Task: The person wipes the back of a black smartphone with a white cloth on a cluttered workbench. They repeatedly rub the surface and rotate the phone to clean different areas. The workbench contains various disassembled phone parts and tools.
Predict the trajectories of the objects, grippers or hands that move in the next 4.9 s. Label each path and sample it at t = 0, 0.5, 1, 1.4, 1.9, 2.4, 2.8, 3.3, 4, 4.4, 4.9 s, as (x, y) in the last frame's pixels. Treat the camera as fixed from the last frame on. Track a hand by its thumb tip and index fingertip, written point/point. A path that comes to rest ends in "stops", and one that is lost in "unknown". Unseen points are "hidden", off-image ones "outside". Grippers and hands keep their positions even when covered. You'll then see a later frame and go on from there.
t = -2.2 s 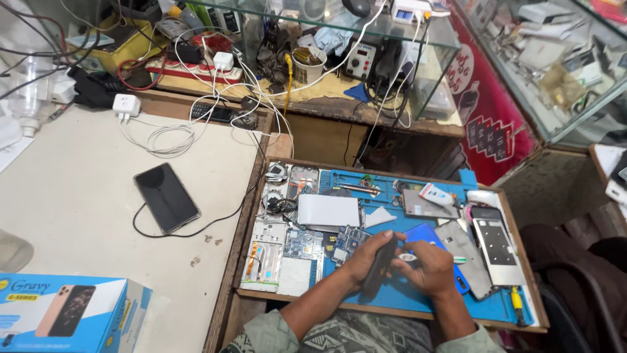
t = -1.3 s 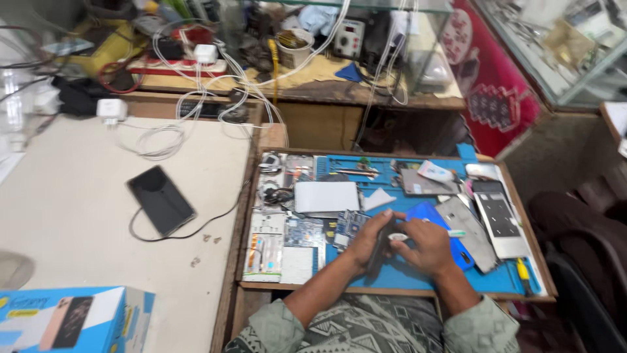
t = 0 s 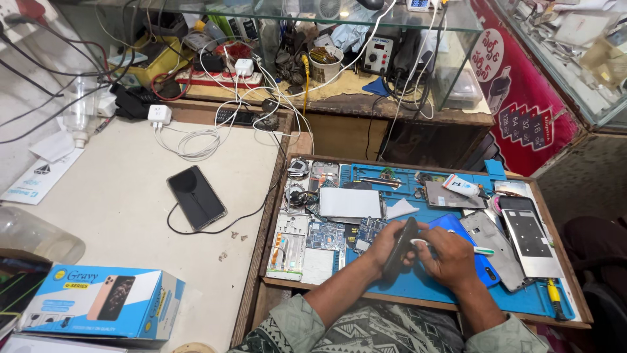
black smartphone: (401, 250) (400, 251) (404, 245) (403, 251) (403, 253) (409, 245) (411, 241) (417, 239) (422, 241) (422, 244) (435, 249)
white and green toothbrush: (452, 246) (451, 246) (424, 266) (457, 246) (439, 255) (443, 253) (446, 253) (449, 254) (458, 255) (457, 257) (459, 261)
left hand: (403, 221)/(427, 228) (404, 214)/(425, 227) (402, 213)/(428, 227) (410, 220)/(434, 232) (411, 225)/(425, 234) (410, 217)/(428, 227) (410, 215)/(432, 227) (412, 212)/(437, 230) (411, 213)/(434, 223) (410, 214)/(434, 228) (428, 227)/(445, 237)
right hand: (416, 242)/(418, 235) (415, 241)/(422, 224) (392, 271)/(405, 264) (421, 238)/(430, 233) (389, 282)/(404, 233) (391, 274)/(409, 227) (408, 266)/(415, 226) (417, 250)/(419, 225) (425, 252)/(426, 229) (425, 253)/(426, 231) (434, 256)/(433, 232)

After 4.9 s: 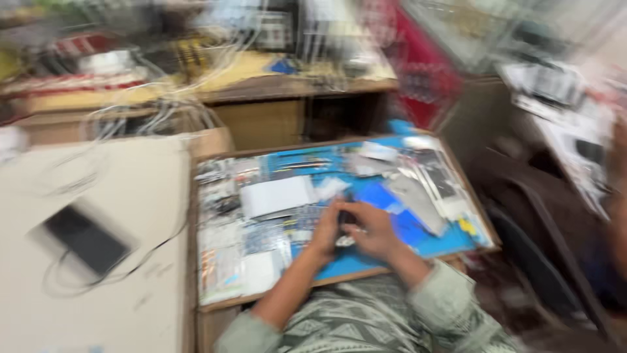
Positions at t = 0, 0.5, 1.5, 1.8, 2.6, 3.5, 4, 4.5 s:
black smartphone: (346, 220) (323, 216) (325, 220) stops
white and green toothbrush: (367, 227) (348, 223) (351, 227) stops
left hand: (337, 199)/(354, 205) (319, 191)/(344, 201) (315, 191)/(342, 206) (315, 192)/(343, 207) (316, 194)/(342, 207) (322, 196)/(341, 207) stops
right hand: (346, 228)/(341, 205) (330, 222)/(327, 202) stops

